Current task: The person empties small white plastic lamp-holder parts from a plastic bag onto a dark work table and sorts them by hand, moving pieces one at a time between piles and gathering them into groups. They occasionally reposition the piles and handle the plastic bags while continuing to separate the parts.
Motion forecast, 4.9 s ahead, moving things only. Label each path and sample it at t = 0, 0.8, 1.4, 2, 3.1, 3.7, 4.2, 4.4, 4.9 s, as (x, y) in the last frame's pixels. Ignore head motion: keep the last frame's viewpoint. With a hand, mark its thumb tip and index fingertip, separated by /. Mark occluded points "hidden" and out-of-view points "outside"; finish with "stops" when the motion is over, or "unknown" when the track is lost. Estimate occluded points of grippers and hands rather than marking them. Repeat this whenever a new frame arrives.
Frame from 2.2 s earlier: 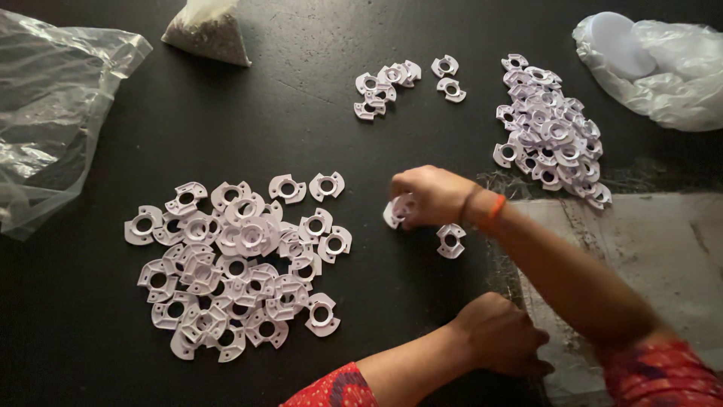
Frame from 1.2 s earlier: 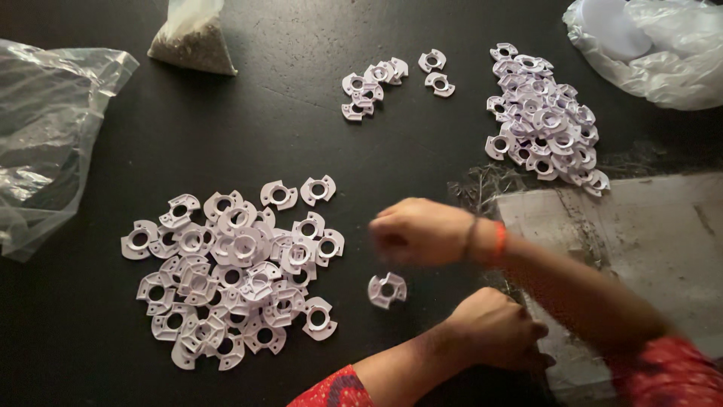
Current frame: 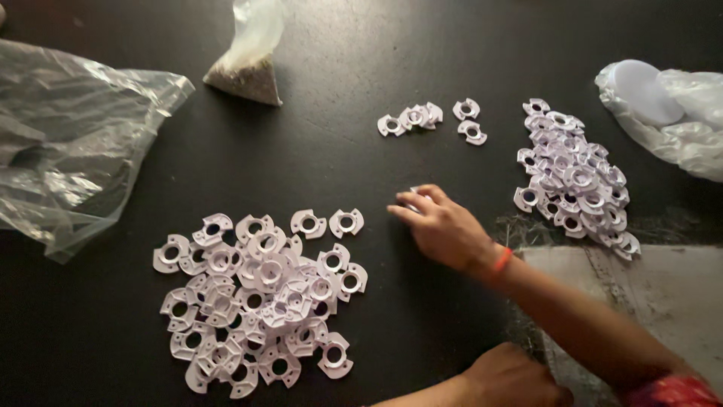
heap of white plastic lamp-holder parts: (258, 301) (258, 301) (258, 301) (258, 301) (258, 301) (258, 301) (258, 301) (258, 301) (291, 272)
small bunch of white plastic parts: (423, 115) (413, 116) (386, 226) hidden hidden hidden hidden hidden hidden
pair of white plastic parts: (469, 121) (469, 121) (469, 121) (469, 121) (469, 121) (412, 185) (377, 230) stops
white plastic lamp-holder part: hidden hidden (473, 201) (460, 231) hidden hidden hidden hidden hidden
left hand: (548, 406)/(548, 405) outside/(550, 404) outside outside/(535, 402) (549, 386)/(526, 373) (551, 379)/(531, 365) (516, 342)/(514, 329) (422, 318)/(411, 305) (307, 320)/(250, 263)
right hand: (417, 222)/(395, 203) (400, 124)/(410, 99) (393, 217)/(382, 209) (450, 238)/(447, 213) (428, 163)/(403, 152) (412, 185)/(405, 180) (424, 251)/(411, 237) (436, 252)/(429, 238) (429, 251)/(425, 241)

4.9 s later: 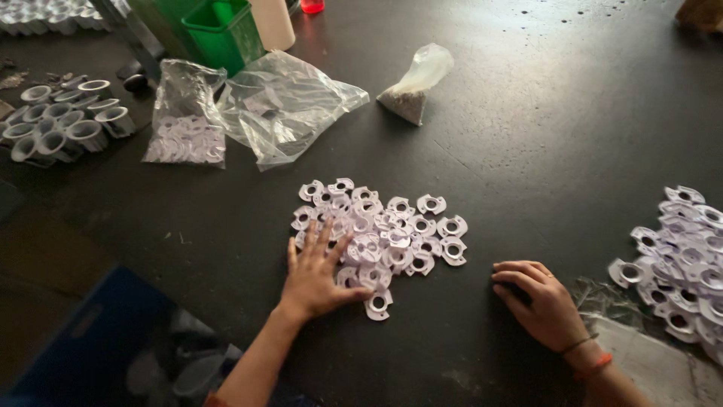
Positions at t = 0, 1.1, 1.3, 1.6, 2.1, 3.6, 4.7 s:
heap of white plastic lamp-holder parts: (373, 240) (476, 206) (518, 193) (528, 175) stops
white plastic lamp-holder part: hidden hidden (449, 226) (449, 226) (449, 226) (416, 275) (359, 266)
left hand: (368, 294)/(349, 231) (464, 203)/(442, 173) (510, 183)/(489, 154) (454, 123)/(450, 102) (402, 4)/(398, 10) outside outside
right hand: (498, 290)/(498, 278) (432, 267)/(434, 240) (478, 242)/(482, 214) (361, 293)/(332, 255) unknown

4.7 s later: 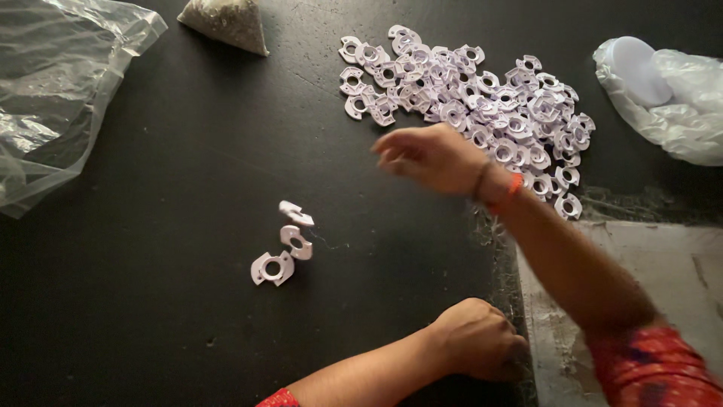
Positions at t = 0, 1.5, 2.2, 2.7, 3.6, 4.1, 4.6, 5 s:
white plastic lamp-holder part: hidden (460, 231) (460, 231) (460, 231) (366, 235) (343, 251) hidden hidden
left hand: (520, 376)/(512, 358) (518, 371)/(506, 352) (519, 370)/(504, 351) (517, 372)/(502, 351) (519, 371)/(509, 351) (514, 371)/(501, 350) (510, 371)/(493, 353) (515, 371)/(508, 346)
right hand: (390, 166)/(375, 151) (404, 146)/(392, 135) (411, 175)/(405, 150) (433, 201)/(405, 163) (384, 250)/(372, 218) (385, 140)/(383, 127) (364, 187)/(349, 160) (378, 197)/(355, 178)

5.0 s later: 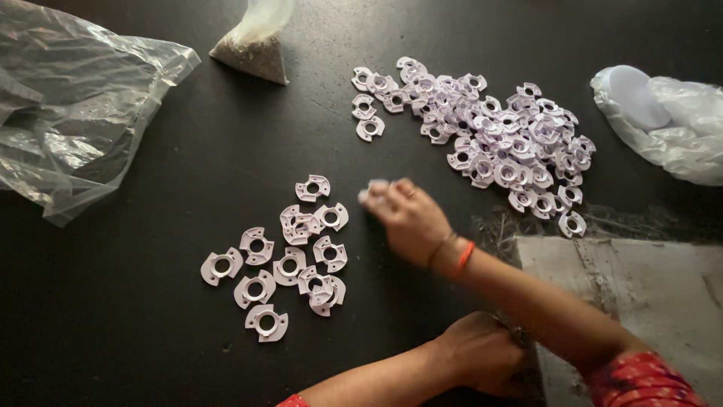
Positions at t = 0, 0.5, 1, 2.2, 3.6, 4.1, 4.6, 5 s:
left hand: (525, 391)/(517, 365) (526, 392)/(518, 371) (523, 394)/(510, 367) (524, 387)/(521, 376) (516, 393)/(509, 367) (519, 393)/(496, 369) (511, 390)/(505, 367) (516, 396)/(495, 368)
right hand: (387, 214)/(365, 196) (390, 222)/(366, 208) (342, 248)/(324, 229) (404, 197)/(381, 183) (392, 237)/(365, 221) (450, 215)/(438, 206) (365, 232)/(352, 217) (472, 233)/(458, 201)

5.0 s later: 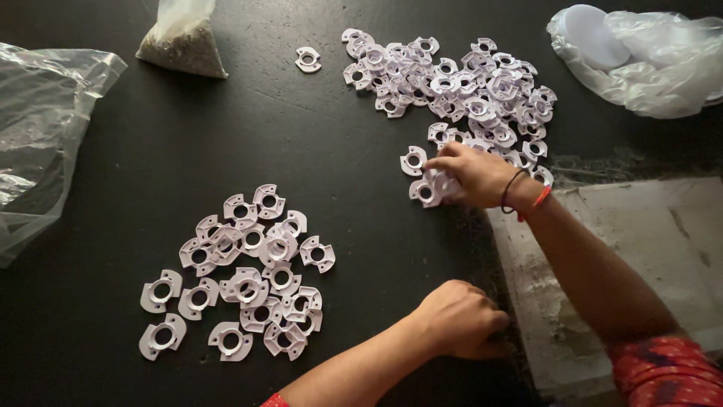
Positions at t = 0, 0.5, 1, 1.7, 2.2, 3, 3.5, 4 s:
left hand: (504, 353)/(483, 329) (504, 350)/(488, 330) (500, 345)/(490, 329) (497, 349)/(487, 330) (496, 356)/(482, 336) (477, 406)/outside (409, 377)/(386, 393) (389, 368)/(370, 387)
right hand: (446, 202)/(428, 171) (386, 194)/(384, 179) (359, 184)/(343, 159) (334, 220)/(324, 195) (437, 209)/(425, 188) (360, 270)/(347, 231) (371, 181)/(390, 141) (376, 183)/(401, 143)

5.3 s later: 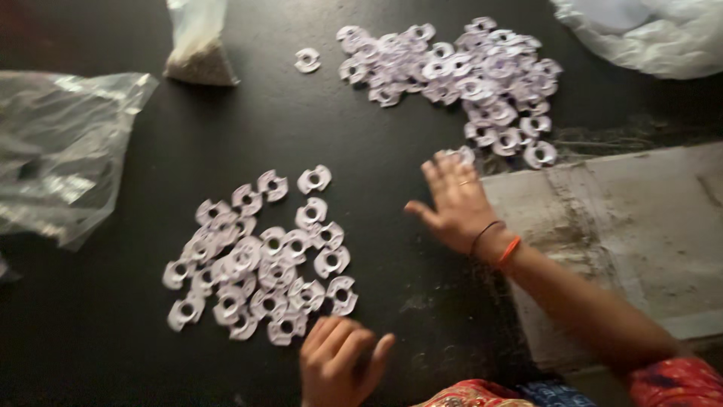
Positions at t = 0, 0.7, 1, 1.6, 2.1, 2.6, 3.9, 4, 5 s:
heap of white plastic lamp-holder parts: (390, 63) (390, 63) (390, 63) (402, 63) (443, 103) hidden hidden hidden hidden
loose group of white plastic parts: (262, 258) (185, 237) (175, 242) stops
white plastic lamp-holder part: (459, 158) (355, 289) (355, 289) hidden hidden hidden hidden hidden hidden
white plastic lamp-holder part: (307, 60) (307, 60) (307, 60) (307, 60) (307, 60) (307, 60) (246, 121) (250, 165) (250, 165)
left hand: (381, 332)/(362, 338) (251, 274)/(181, 240) (366, 346)/(326, 288) (352, 273)/(319, 235) (357, 264)/(335, 238) (262, 278)/(251, 248) (255, 304)/(246, 271) (262, 306)/(256, 275) (256, 308)/(251, 276)
right hand: (410, 207)/(428, 160) (238, 270)/(221, 210) (331, 233)/(314, 188) (329, 72)/(329, 44) (398, 170)/(399, 127) (426, 200)/(411, 166) (295, 157)/(290, 121) (317, 137)/(308, 103) (344, 194)/(349, 137)

